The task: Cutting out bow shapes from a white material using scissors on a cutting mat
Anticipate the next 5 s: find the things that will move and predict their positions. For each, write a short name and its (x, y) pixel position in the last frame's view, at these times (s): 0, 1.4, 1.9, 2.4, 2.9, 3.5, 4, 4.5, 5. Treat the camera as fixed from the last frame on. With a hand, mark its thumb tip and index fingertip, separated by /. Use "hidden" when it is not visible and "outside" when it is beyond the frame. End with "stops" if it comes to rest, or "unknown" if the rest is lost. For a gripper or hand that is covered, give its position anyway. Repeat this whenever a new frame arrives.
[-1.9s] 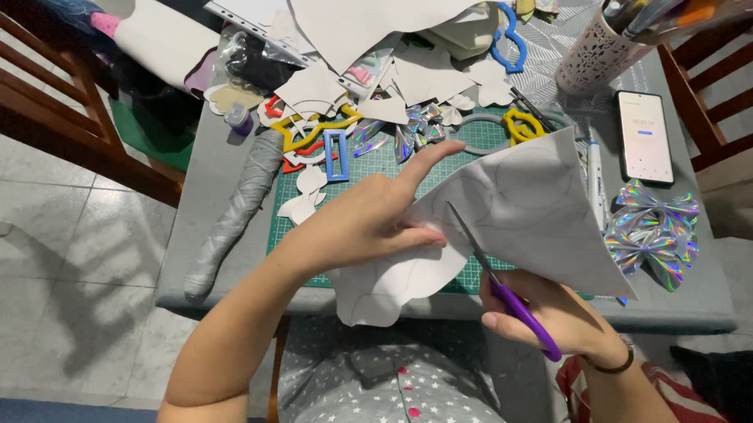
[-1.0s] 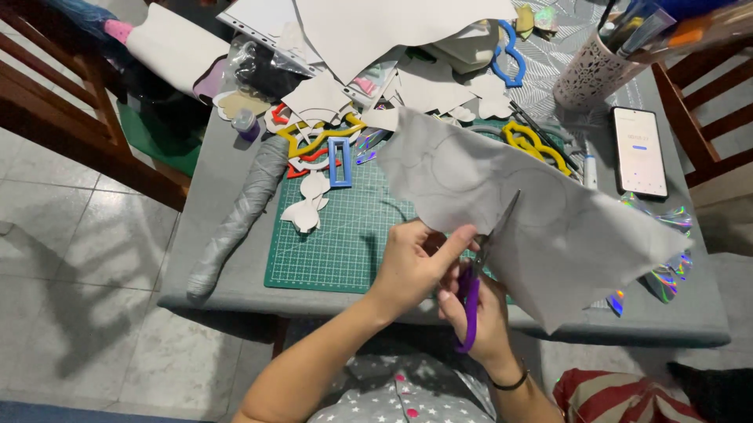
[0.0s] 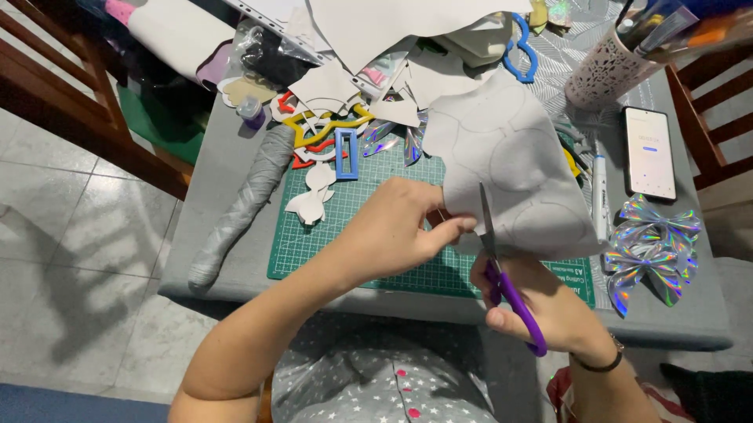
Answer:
purple-handled scissors: (494, 268) (496, 275) (490, 277) (490, 279) (491, 280) (486, 279) stops
white sheet with traced bow outlines: (506, 176) (505, 182) (501, 188) (498, 194) (490, 195) (476, 182) (480, 188) (476, 192) (479, 194)
left hand: (471, 222)/(445, 234) (476, 236)/(450, 253) (473, 242)/(456, 258) (475, 245)/(450, 261) (474, 250)/(449, 268) (472, 245)/(441, 220) (470, 241)/(428, 222) (467, 248)/(433, 226) (467, 246)/(433, 219)
right hand: (488, 317)/(491, 304) (490, 325)/(488, 314) (485, 327)/(465, 307) (477, 321)/(471, 315) (483, 324)/(471, 312) (472, 322)/(463, 306) (469, 318)/(471, 315) (473, 320)/(466, 310) (467, 321)/(476, 319)

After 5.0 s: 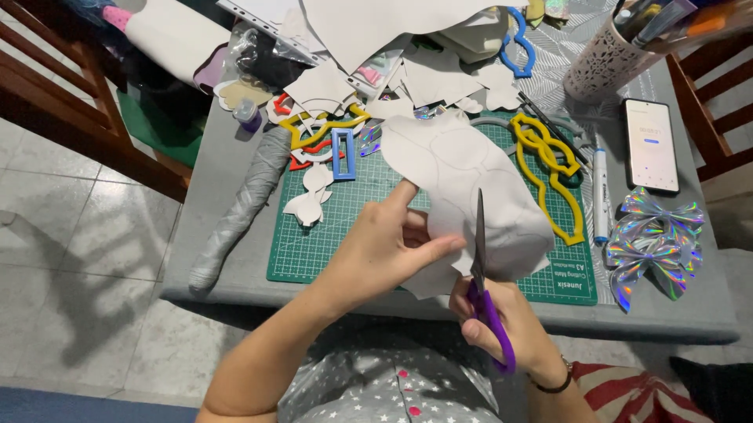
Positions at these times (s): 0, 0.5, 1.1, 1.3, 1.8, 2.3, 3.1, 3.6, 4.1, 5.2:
white sheet with traced bow outlines: (473, 194) (471, 190) (476, 195) (476, 196) (479, 200) (480, 204) (481, 208) (489, 210) (489, 212) (492, 215)
long white bow cutout with holographic back: hidden (454, 226) (456, 229) (455, 230) (456, 233) (454, 234) (453, 239) (461, 242) (461, 246) (466, 251)
left hand: (462, 246)/(427, 220) (460, 245)/(442, 203) (462, 254)/(441, 214) (459, 254)/(442, 209) (459, 250)/(435, 209) (454, 249)/(446, 196) (455, 257)/(453, 203) (457, 236)/(455, 247) (457, 244)/(457, 249) (463, 255)/(435, 269)
right hand: (463, 322)/(474, 319) (463, 320)/(472, 314) (475, 328)/(472, 319) (471, 326)/(479, 317) (464, 330)/(463, 319) (466, 326)/(478, 319) (471, 328)/(480, 321) (447, 326)/(459, 322) (458, 329)/(471, 321) (476, 337)/(481, 327)

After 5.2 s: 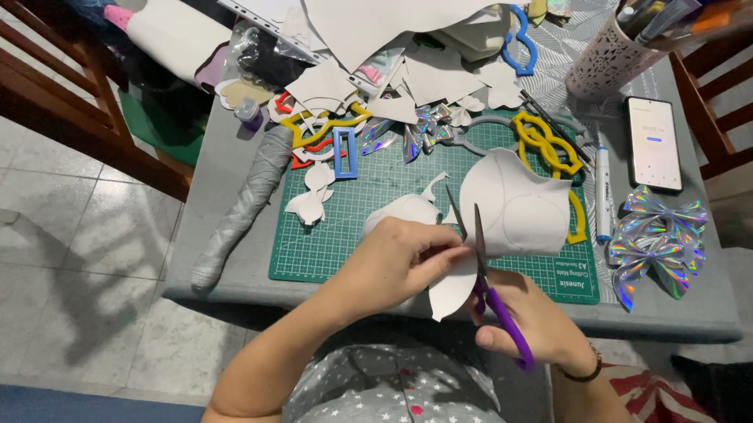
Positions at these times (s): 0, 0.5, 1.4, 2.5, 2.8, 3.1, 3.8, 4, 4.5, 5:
purple-handled scissors: (484, 282) (486, 282) (471, 288) (473, 285) (473, 286) (473, 286) (472, 283) (472, 284) (465, 287) (465, 286)
white sheet with traced bow outlines: (494, 214) (494, 215) (493, 215) (474, 217) (472, 216) (471, 216) (469, 217) stops
long white bow cutout with holographic back: (468, 249) (467, 249) (462, 250) (461, 260) (463, 261) (461, 259) (462, 257) (462, 254) (468, 266) (469, 265)
left hand: (465, 253)/(437, 268) (463, 258)/(461, 261) (457, 243)/(455, 249) (456, 258)/(455, 261) (457, 256)/(451, 261) (459, 243)/(448, 254) (460, 239)/(450, 245) (462, 227)/(457, 230) (457, 242)/(462, 234) (456, 244)/(460, 238)
right hand: (478, 336)/(483, 326) (478, 333)/(495, 319) (450, 325)/(455, 316) (446, 328)/(453, 332) (443, 326)/(454, 335) (442, 326)/(447, 328) (443, 324)/(448, 329) (441, 326)/(446, 323) (441, 325)/(450, 311) (439, 321)/(449, 308)

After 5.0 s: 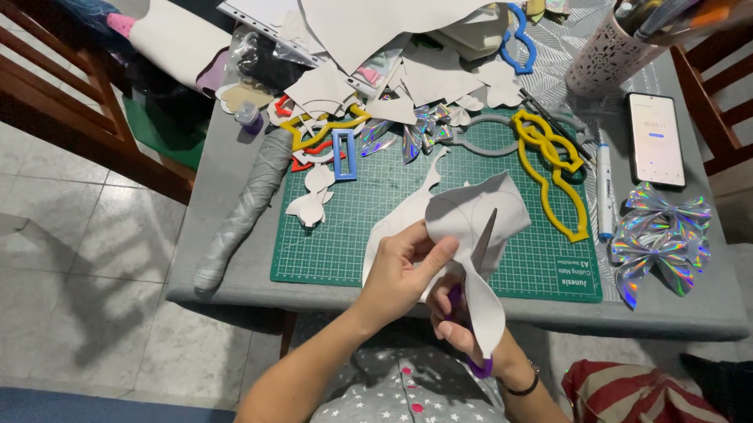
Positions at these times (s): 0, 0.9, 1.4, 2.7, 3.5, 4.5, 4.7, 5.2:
white sheet with traced bow outlines: (462, 223) (464, 225) (467, 231) (465, 236) (462, 239) (462, 244) (458, 250) (452, 249)
long white bow cutout with holographic back: (467, 267) (469, 273) (472, 279) (463, 282) (460, 290) (452, 299) (445, 303) (445, 303)
left hand: (454, 246)/(458, 240) (452, 247)/(460, 242) (455, 249)/(450, 261) (452, 241)/(454, 248) (451, 247)/(427, 268) (451, 244)/(431, 270) (449, 239)/(427, 264) (448, 240)/(419, 263)
right hand: (438, 323)/(448, 310) (440, 319)/(449, 316) (444, 317)/(452, 319) (445, 314)/(470, 317) (454, 317)/(470, 314) (455, 322)/(470, 321) (452, 322)/(456, 310) (457, 326)/(463, 317)

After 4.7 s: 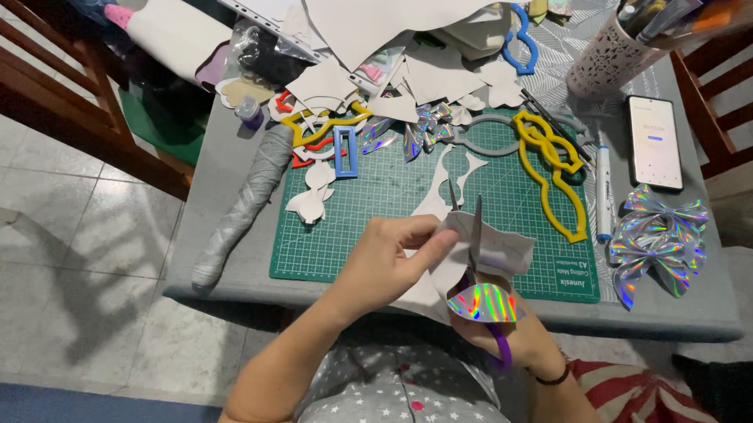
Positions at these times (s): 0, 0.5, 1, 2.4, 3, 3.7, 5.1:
purple-handled scissors: (473, 277) (473, 276) (475, 276) (476, 275) (478, 274) (475, 269) (499, 261)
white sheet with traced bow outlines: (461, 247) (454, 246) (444, 244) (434, 236) (436, 235) (432, 228) (439, 262)
long white bow cutout with holographic back: (448, 300) (448, 300) (450, 304) (449, 304) (450, 303) (465, 302) (434, 263)
left hand: (453, 236)/(430, 261) (451, 237)/(422, 259) (454, 245)/(424, 266) (454, 246)/(459, 257) (458, 252)/(455, 265) (461, 241)/(468, 258) (458, 236)/(437, 248)
right hand: (452, 319)/(456, 307) (457, 323)/(462, 315) (455, 324)/(459, 308) (463, 323)/(458, 292) (469, 318)/(462, 295) (423, 320)/(427, 307) (490, 303)/(517, 297)

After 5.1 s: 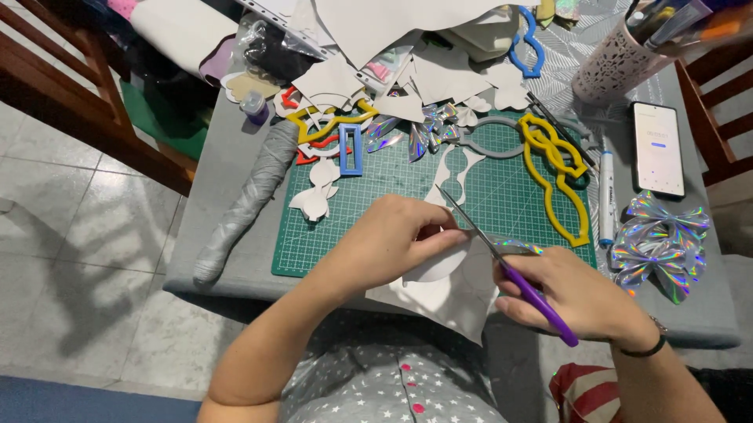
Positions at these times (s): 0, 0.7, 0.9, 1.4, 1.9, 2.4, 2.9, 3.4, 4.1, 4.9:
purple-handled scissors: (502, 263) (559, 269) (556, 279) (516, 313) (594, 277) (563, 297) (550, 345) (585, 293) (505, 313) (513, 309)
white sheet with traced bow outlines: (447, 276) (447, 276) (447, 276) (445, 253) (430, 258) (447, 221) (451, 234) (449, 238) (458, 233) (467, 240)
long white bow cutout with holographic back: (438, 263) (315, 207) stops
left hand: (463, 237)/(441, 248) (339, 156)/(337, 150) (352, 184)/(347, 171) (412, 330)/(424, 334) (376, 267)/(376, 281) (370, 198)/(422, 223) (508, 256)/(501, 276) (508, 267)/(500, 258) (513, 258)/(507, 268) (522, 270)/(499, 314)
right hand: (493, 305)/(519, 299) (525, 296)/(549, 305) (520, 308)/(542, 315) (473, 330)/(503, 342) (538, 287)/(566, 299) (533, 286)/(542, 297) (493, 291)/(522, 324) (527, 287)/(550, 304) (480, 339)/(484, 340) (489, 337)/(486, 338)

